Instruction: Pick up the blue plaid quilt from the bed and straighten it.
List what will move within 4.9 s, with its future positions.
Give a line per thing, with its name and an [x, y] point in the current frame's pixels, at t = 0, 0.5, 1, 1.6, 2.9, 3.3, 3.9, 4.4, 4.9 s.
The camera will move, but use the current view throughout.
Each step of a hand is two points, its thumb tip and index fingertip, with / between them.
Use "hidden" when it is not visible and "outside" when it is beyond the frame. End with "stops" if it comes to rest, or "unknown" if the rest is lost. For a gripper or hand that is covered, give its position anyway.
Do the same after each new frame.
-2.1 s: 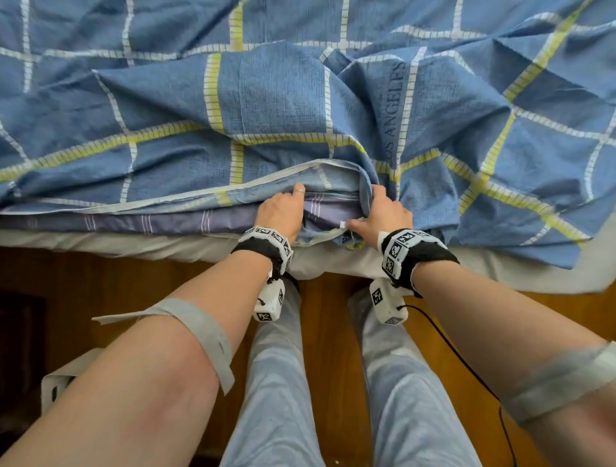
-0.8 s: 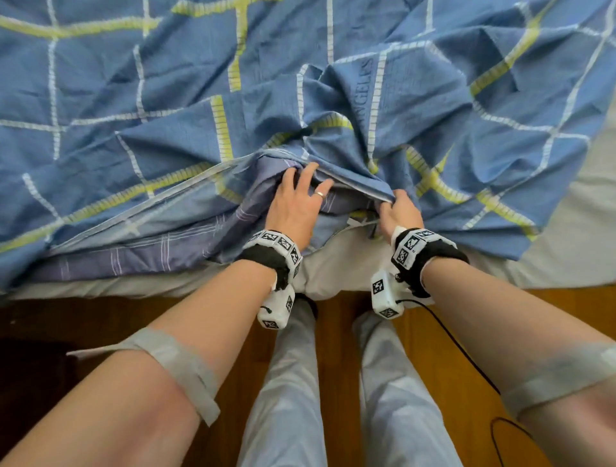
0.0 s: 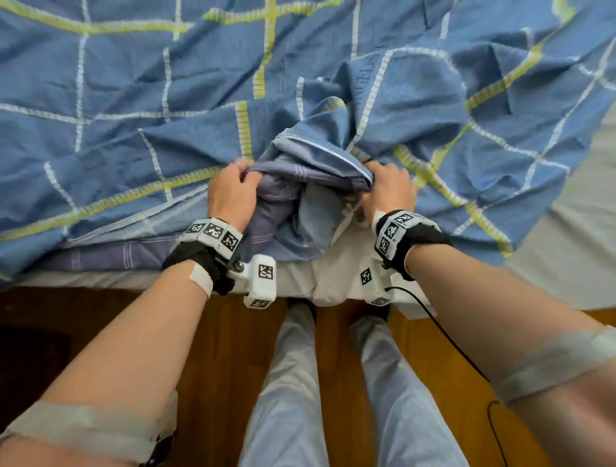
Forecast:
blue plaid quilt cover: [289, 111] [234, 101] [239, 77] [241, 73] [239, 60] [255, 83] [231, 63] [233, 68] [209, 39]
purple plaid quilt: [265, 207] [223, 188] [231, 177] [234, 167] [274, 177] [263, 175] [251, 167] [226, 180] [223, 196]
left hand: [257, 170]/[259, 176] [281, 186]/[285, 152] [291, 157]/[287, 157] [275, 179]/[288, 141] [253, 146]/[243, 126] [302, 169]/[313, 160] [191, 112]/[193, 124] [284, 151]/[291, 190] [252, 216]/[245, 217]
right hand: [369, 191]/[362, 173] [329, 166]/[331, 174] [367, 156]/[367, 167] [338, 191]/[373, 167] [367, 214]/[366, 205] [352, 207]/[359, 203] [380, 209]/[377, 204] [327, 196]/[340, 184] [346, 170]/[342, 141]

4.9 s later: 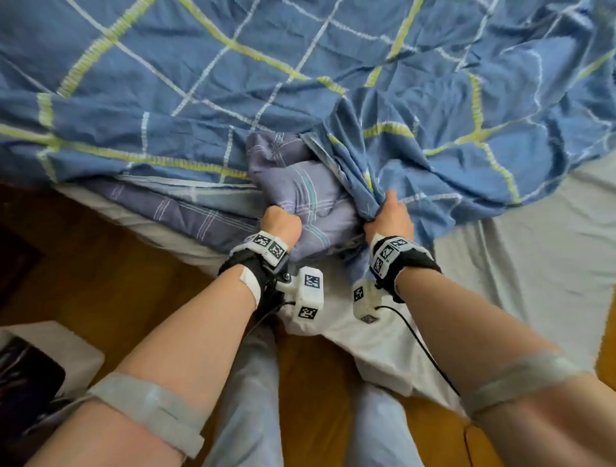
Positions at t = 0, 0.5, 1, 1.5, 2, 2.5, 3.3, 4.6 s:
blue plaid quilt cover: [327, 96] [330, 101] [322, 139] [311, 120] [296, 125] [358, 143] [382, 133] [389, 158]
purple plaid quilt: [274, 197] [228, 279] [208, 278] [204, 260] [214, 275] [272, 290] [269, 297] [258, 294]
left hand: [288, 222]/[280, 221] [155, 353]/[145, 348] [286, 292]/[249, 245] [247, 254]/[247, 247] [237, 263]/[240, 256] [264, 291]/[261, 281] [313, 238]/[285, 219] [287, 304]/[271, 272]
right hand: [374, 224]/[380, 203] [383, 246]/[384, 233] [321, 256]/[344, 244] [293, 220]/[281, 196] [281, 213]/[279, 192] [337, 206]/[320, 206] [325, 216]/[309, 187] [336, 274]/[323, 267]

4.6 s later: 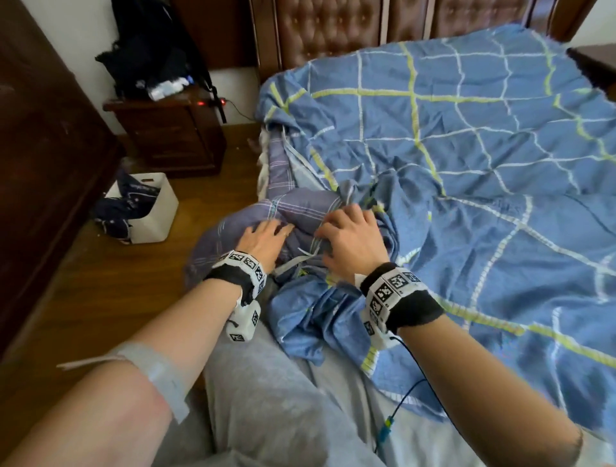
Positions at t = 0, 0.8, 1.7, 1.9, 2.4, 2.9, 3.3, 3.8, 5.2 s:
blue plaid quilt cover: [452, 188] [470, 187] [476, 197] [487, 195] [486, 190] [490, 149] [492, 173] [414, 157] [402, 142]
purple plaid quilt: [265, 221] [299, 202] [302, 221] [327, 214] [327, 226] [342, 215] [327, 239] [296, 236] [288, 197]
left hand: [271, 257]/[288, 222] [257, 185]/[266, 180] [344, 236]/[351, 235] [333, 209]/[340, 212] [288, 238]/[291, 231] [375, 200]/[355, 178] [364, 269]/[358, 232] [340, 245]/[338, 237] [328, 226]/[312, 227]
right hand: [324, 251]/[321, 237] [383, 260]/[384, 261] [391, 287]/[386, 289] [429, 271]/[427, 280] [436, 281]/[439, 278] [393, 177]/[406, 150] [431, 238]/[440, 221] [385, 230]/[413, 217] [399, 223]/[406, 235]

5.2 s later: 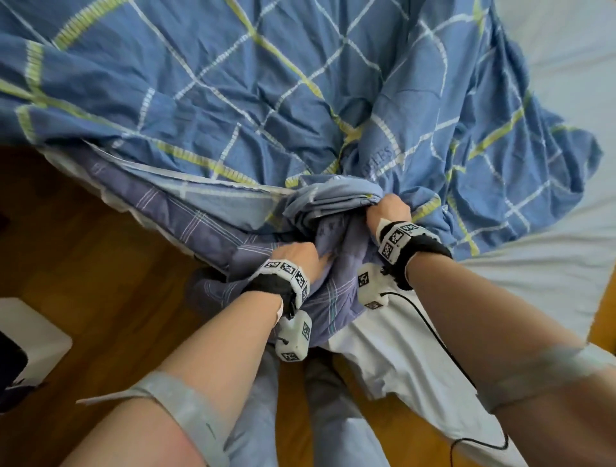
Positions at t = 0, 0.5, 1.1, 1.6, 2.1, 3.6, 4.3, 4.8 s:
blue plaid quilt cover: [308, 106] [323, 76] [352, 86] [359, 87] [391, 58] [349, 101] [307, 106] [369, 169]
purple plaid quilt: [255, 255] [292, 263] [318, 278] [311, 278] [363, 291] [307, 273] [244, 235] [255, 235]
left hand: [326, 256]/[304, 260] [339, 306]/[331, 309] [343, 237]/[348, 237] [373, 211]/[372, 182] [427, 146]/[432, 140] [294, 247]/[282, 200] [318, 281]/[293, 250] [272, 258]/[279, 244]
right hand: [377, 208]/[380, 207] [380, 206]/[445, 166] [365, 255]/[409, 251] [376, 251]/[399, 239] [473, 285]/[488, 261] [399, 196]/[392, 188] [355, 219]/[402, 169] [352, 277]/[372, 257]

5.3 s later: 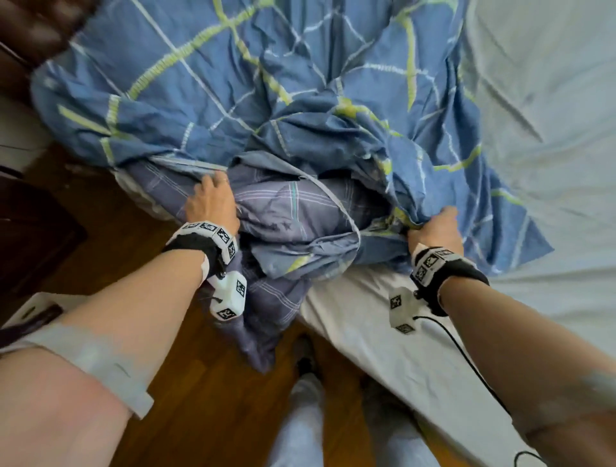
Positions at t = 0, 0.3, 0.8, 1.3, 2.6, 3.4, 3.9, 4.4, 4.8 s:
blue plaid quilt cover: [308, 111] [305, 146] [316, 158] [317, 140] [304, 134] [278, 125] [262, 119] [285, 127] [267, 128]
purple plaid quilt: [265, 226] [258, 228] [262, 226] [271, 226] [248, 224] [259, 233] [263, 231] [251, 222] [264, 242]
left hand: [227, 214]/[220, 181] [239, 238]/[238, 215] [275, 230]/[261, 186] [285, 225]/[285, 181] [302, 258]/[296, 192] [263, 229]/[245, 191] [265, 253]/[242, 210] [311, 219]/[300, 215] [341, 277]/[333, 272]
right hand: [413, 228]/[436, 218] [298, 277]/[296, 263] [310, 267]/[306, 260] [346, 256]/[360, 243] [350, 254]/[376, 235] [371, 221]/[376, 220] [381, 211]/[402, 204] [349, 200]/[382, 191] [392, 173]/[405, 173]

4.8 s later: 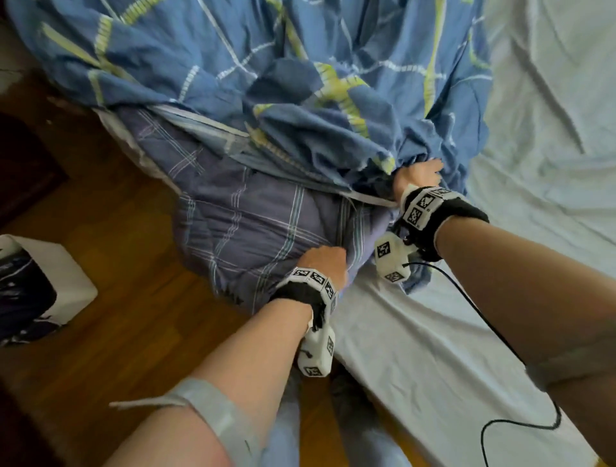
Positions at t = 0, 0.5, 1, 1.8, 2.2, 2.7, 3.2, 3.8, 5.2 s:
blue plaid quilt cover: [284, 82] [324, 59] outside outside outside outside [309, 26] [316, 21] [371, 56]
purple plaid quilt: [260, 217] [268, 212] [272, 234] [272, 234] [272, 234] [272, 234] [271, 239] [265, 219] [315, 280]
left hand: [343, 271]/[334, 264] [369, 254]/[345, 250] [314, 6]/[310, 5] outside [267, 45]/[304, 49] [284, 35]/[315, 39] [285, 182]/[328, 136] [304, 107]/[322, 91] [406, 187]/[430, 155]
right hand: [421, 161]/[436, 163] [394, 239]/[437, 218] [419, 61]/[451, 46] [342, 257]/[376, 251] [359, 376]/[367, 381] [328, 175]/[332, 193] [274, 171]/[334, 201] [313, 191]/[322, 194] [393, 239]/[415, 238]

